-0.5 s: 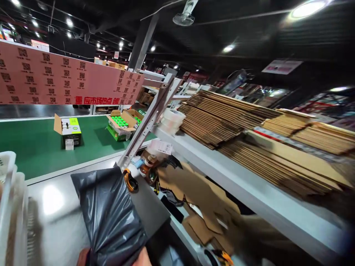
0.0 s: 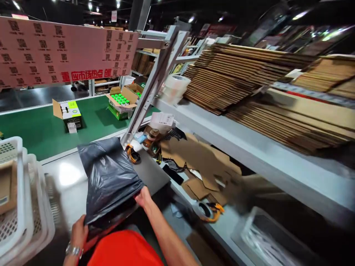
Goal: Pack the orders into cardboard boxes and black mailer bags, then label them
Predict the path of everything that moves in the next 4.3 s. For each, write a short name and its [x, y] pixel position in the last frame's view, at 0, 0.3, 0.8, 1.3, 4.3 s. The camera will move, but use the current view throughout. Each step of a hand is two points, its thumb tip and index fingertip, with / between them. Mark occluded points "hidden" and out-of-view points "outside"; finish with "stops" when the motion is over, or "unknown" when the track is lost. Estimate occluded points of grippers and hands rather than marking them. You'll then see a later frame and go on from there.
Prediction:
black mailer bag: [110, 183] [109, 189] [115, 188] [126, 196] [125, 193]
left hand: [82, 228]/[89, 220] [83, 235]/[86, 225] [94, 248]/[98, 241] outside [143, 210]/[144, 193]
right hand: [138, 184]/[138, 188] [146, 201]/[151, 201] [152, 197]/[153, 202] [171, 204]/[166, 203] [159, 204]/[164, 211]

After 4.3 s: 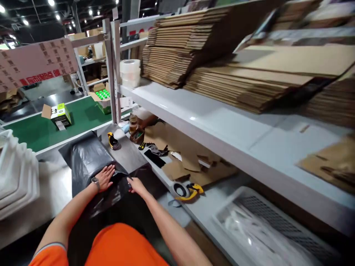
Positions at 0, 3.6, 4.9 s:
black mailer bag: [95, 168] [95, 151] [91, 154]
left hand: [111, 183]/[115, 170] [99, 154]/[96, 146] [101, 160]/[101, 159]
right hand: [124, 177]/[126, 182] [96, 162]/[95, 157] [80, 155]/[75, 156]

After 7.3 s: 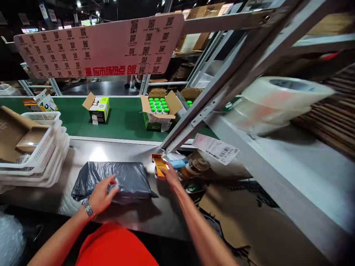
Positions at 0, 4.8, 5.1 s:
yellow tape dispenser: [159, 166] [72, 242] [101, 263]
right hand: [162, 165]/[159, 159] [69, 253]/[70, 235] outside/[101, 253]

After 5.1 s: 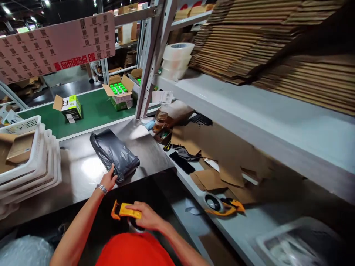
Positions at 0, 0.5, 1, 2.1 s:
yellow tape dispenser: [128, 213] [165, 186] [146, 184] [187, 170]
left hand: [117, 176]/[113, 165] [142, 164]/[133, 160] [135, 171]/[133, 179] [100, 129]/[94, 124]
right hand: [137, 222]/[125, 209] [175, 197]/[165, 182] [158, 193]/[149, 181] [180, 172]/[181, 168]

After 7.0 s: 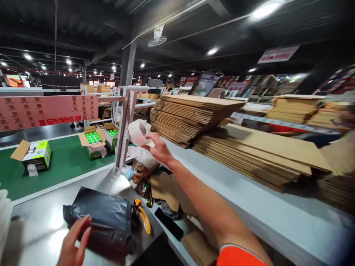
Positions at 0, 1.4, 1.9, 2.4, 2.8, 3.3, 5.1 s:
yellow tape dispenser: [141, 215] hidden [143, 213] [121, 225] [116, 232] [111, 226] [133, 213]
clear tape roll: [140, 133] [123, 221] [123, 221] [101, 222] [100, 265] outside [139, 221]
left hand: [93, 225]/[94, 212] [106, 187]/[103, 192] [106, 184]/[103, 190] [79, 198]/[80, 204] [88, 206]/[90, 217] [90, 185]/[92, 192] [123, 176]/[122, 181]

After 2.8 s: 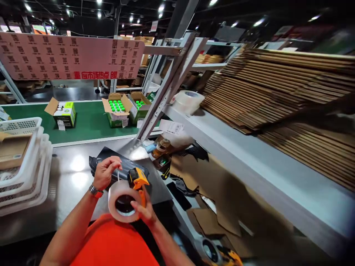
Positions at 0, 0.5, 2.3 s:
yellow tape dispenser: [139, 186] [135, 181] [151, 177]
clear tape roll: [125, 202] [123, 203] [156, 184]
left hand: [120, 161]/[120, 170] [123, 144]/[123, 151] [154, 144]/[151, 149]
right hand: [131, 200]/[130, 185] [131, 196]/[125, 183] [150, 182]/[148, 176]

